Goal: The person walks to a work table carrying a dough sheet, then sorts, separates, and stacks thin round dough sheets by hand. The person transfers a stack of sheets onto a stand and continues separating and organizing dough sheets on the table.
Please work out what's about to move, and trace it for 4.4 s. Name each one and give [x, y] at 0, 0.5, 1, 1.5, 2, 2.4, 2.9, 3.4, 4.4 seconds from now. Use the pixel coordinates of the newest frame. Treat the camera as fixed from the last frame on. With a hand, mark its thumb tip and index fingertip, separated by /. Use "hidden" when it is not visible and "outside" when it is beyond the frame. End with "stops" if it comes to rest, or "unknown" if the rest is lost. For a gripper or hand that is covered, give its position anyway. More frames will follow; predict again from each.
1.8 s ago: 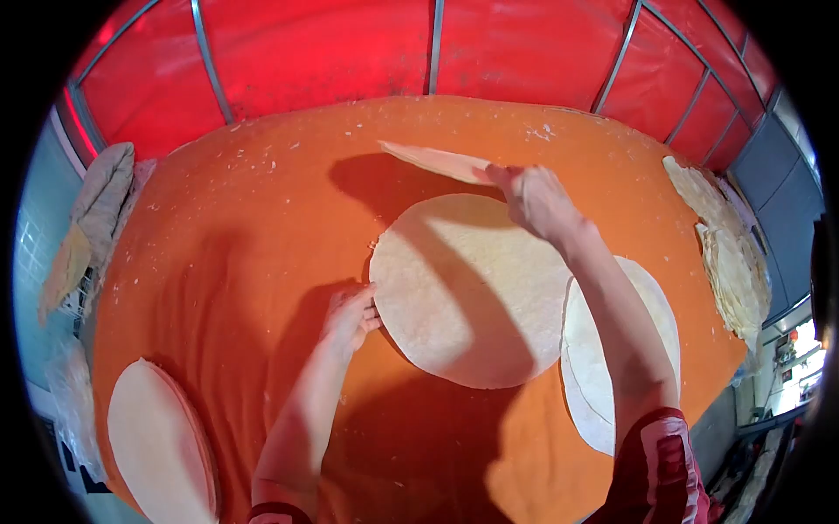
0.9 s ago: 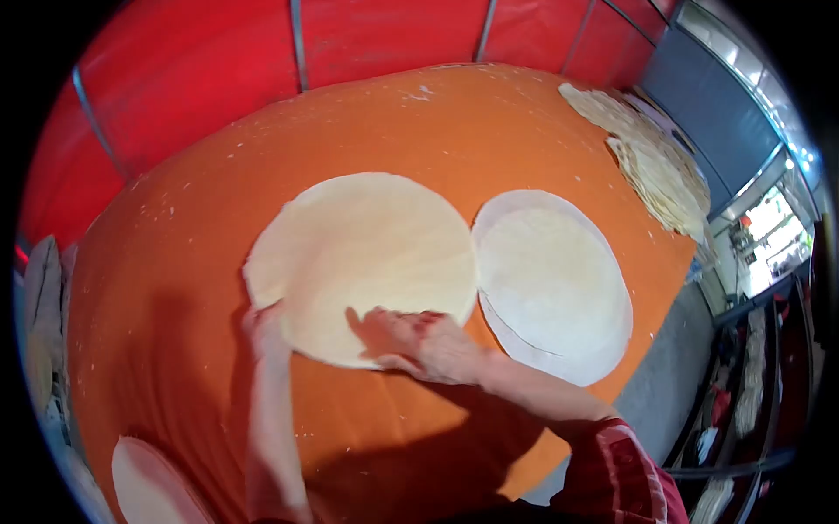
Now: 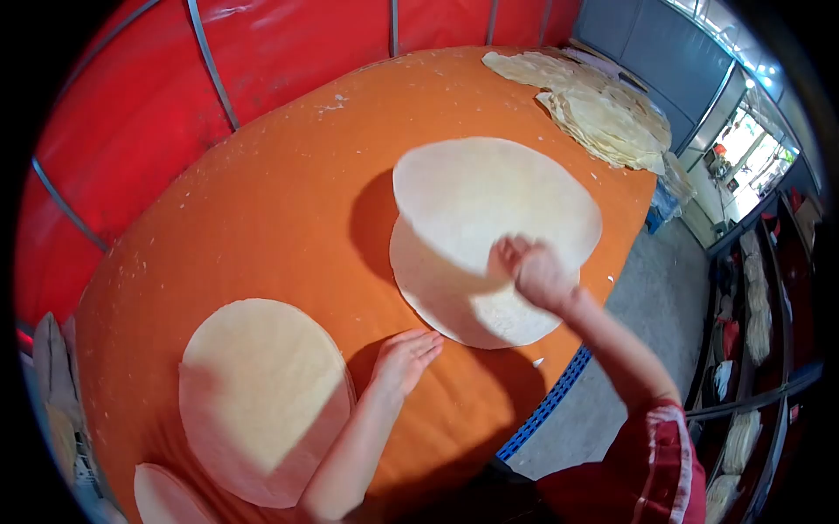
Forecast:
thin stack of round dough sheets: [266, 402] [266, 402] [266, 402] [284, 389] [280, 386] [283, 380] [303, 389] [256, 371] [238, 454]
pale round dough sheet: [496, 210] [488, 260] [308, 300] [270, 401] [262, 409] [256, 412] [274, 425] hidden hidden
white round dough sheet: [465, 299] [492, 264] [298, 325] hidden hidden hidden hidden hidden hidden
left hand: [421, 336]/[426, 329] [428, 270]/[414, 273] [246, 336]/[226, 323] [245, 486]/[229, 482] [231, 486]/[221, 483] [222, 475]/[224, 467] [239, 479]/[241, 477] [222, 496]/[231, 468] outside
right hand: [516, 265]/[508, 251] [507, 343]/[504, 312] [426, 324]/[404, 303] [347, 438]/[305, 416] [315, 341]/[310, 314] [334, 383]/[338, 365] [304, 447]/[304, 389] [197, 484]/[185, 466] [234, 497]/[215, 475]

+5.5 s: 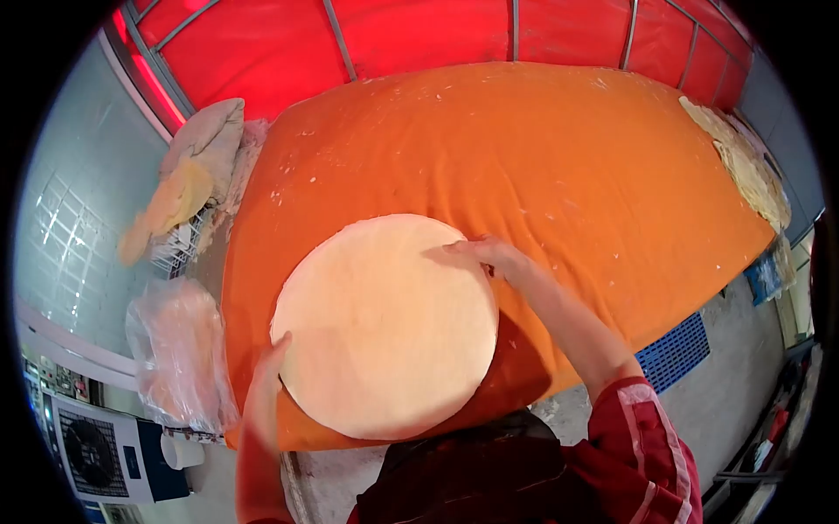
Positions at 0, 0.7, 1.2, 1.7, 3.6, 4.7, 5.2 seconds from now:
thick stack of round dough sheets: [385, 327] [383, 326] [398, 321] [402, 319] hidden outside outside
left hand: [290, 332]/[294, 339] [290, 334]/[291, 339] [332, 368]/[325, 376] [326, 380]/[328, 372] unknown
right hand: [450, 250]/[459, 262] [471, 297]/[472, 281] [486, 258]/[474, 257] [494, 267]/[482, 249] unknown

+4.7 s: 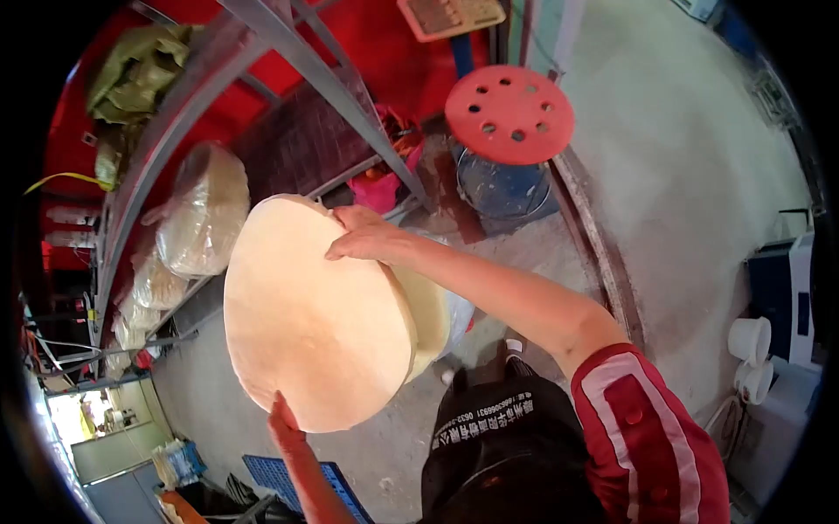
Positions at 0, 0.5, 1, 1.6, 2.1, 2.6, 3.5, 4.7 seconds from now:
thick stack of round dough sheets: [319, 314] [369, 311] [370, 307] [362, 309] [340, 314] hidden hidden hidden
left hand: [280, 395]/[285, 380] [348, 384]/[359, 376] [328, 365]/[341, 360] [330, 371]/[338, 388] outside outside outside outside
right hand: [338, 254]/[338, 233] [382, 253]/[385, 243] [412, 284]/[430, 255] [423, 258]/[437, 254] [373, 282]/[382, 283] [232, 409]/[229, 401] [184, 429]/[184, 426] outside

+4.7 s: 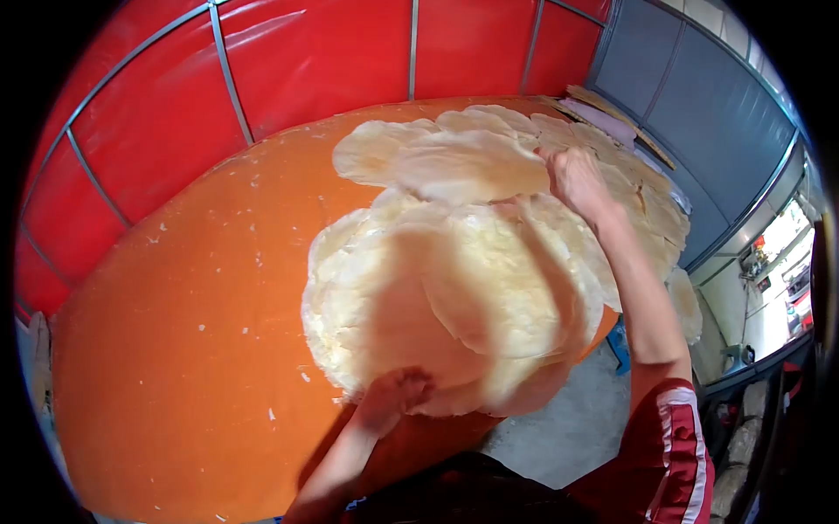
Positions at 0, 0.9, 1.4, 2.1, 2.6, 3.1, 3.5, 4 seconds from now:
bunch of ragged-edged dough sheets: [465, 168] [515, 235] [496, 249] [498, 252] [501, 250] [502, 233] [484, 263] [474, 318]
left hand: [416, 382]/[425, 373] [394, 316]/[390, 310] [450, 307]/[448, 295] [474, 311]/[470, 300] [479, 298]/[470, 274] [441, 326]/[443, 300] [457, 308]/[458, 292] [428, 318]/[429, 308]
right hand: [544, 185]/[541, 182] [547, 228]/[551, 233] [485, 309]/[483, 288] [484, 319]/[487, 289] [495, 296]/[493, 283] [506, 289]/[489, 278] [473, 321]/[481, 312] [525, 250]/[535, 246]

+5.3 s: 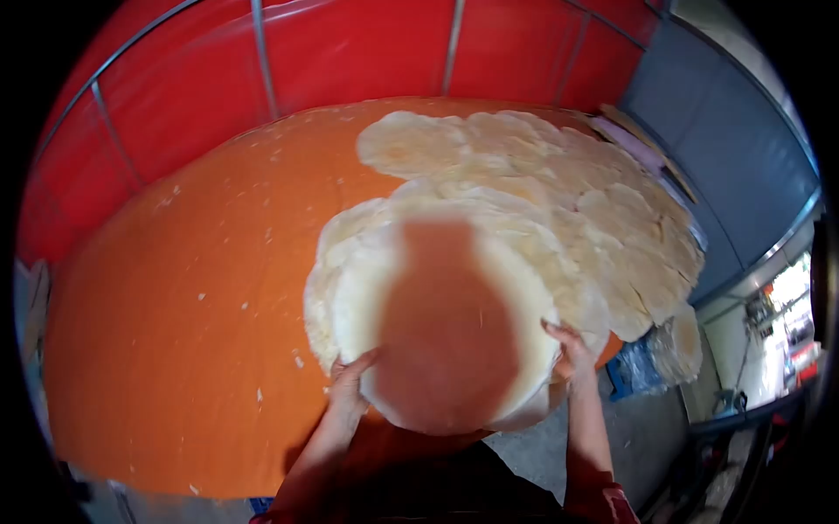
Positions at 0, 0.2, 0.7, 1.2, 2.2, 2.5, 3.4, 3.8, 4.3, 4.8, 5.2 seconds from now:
bunch of ragged-edged dough sheets: [443, 327] [445, 337] [219, 382] [217, 402] stops
bunch of ragged-edged dough sheets: hidden hidden hidden [430, 310] [419, 175] [425, 280] [406, 274] [539, 141] [462, 245] [403, 286] [520, 203]
left hand: [377, 355]/[374, 339] [387, 361]/[369, 343] [172, 425]/[160, 406] [162, 421]/[149, 410] [362, 314]/[370, 311] [358, 311]/[376, 307] [359, 295]/[368, 294] [403, 323]/[397, 318] [340, 309]/[339, 313] [338, 295]/[355, 299] [443, 339]/[447, 334]
right hand: [547, 329]/[545, 317] [527, 339]/[529, 329] [300, 361]/[303, 349] [394, 368]/[395, 346] [459, 244]/[451, 223] [407, 351]/[402, 328] [404, 318]/[417, 296] [588, 204]/[570, 185] [473, 275]/[462, 263] [450, 300]/[459, 291] [563, 261]/[555, 246]

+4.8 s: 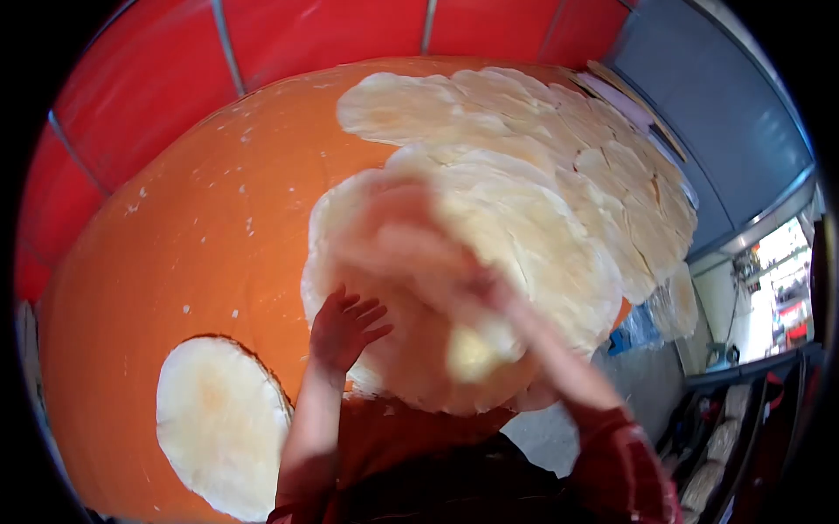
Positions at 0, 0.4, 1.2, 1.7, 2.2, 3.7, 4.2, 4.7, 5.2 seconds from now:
bunch of ragged-edged dough sheets: [419, 272] [551, 175] [536, 243] [534, 246] [581, 178] [512, 185] [510, 296] [483, 255] [491, 239]
left hand: [348, 294]/[367, 295] [466, 324]/[469, 317] [504, 321]/[513, 303] [482, 289]/[486, 283] [425, 284]/[419, 276] [426, 266]/[432, 265] [429, 279]/[425, 276] [541, 307]/[520, 279] [488, 322]/[486, 303]
right hand: [477, 285]/[485, 273] [601, 240]/[591, 224] [575, 282]/[574, 273] [523, 301]/[521, 278] [611, 183]/[621, 191] [551, 199]/[553, 196] [537, 255]/[531, 246] [494, 263]/[498, 265] [512, 233]/[511, 222]

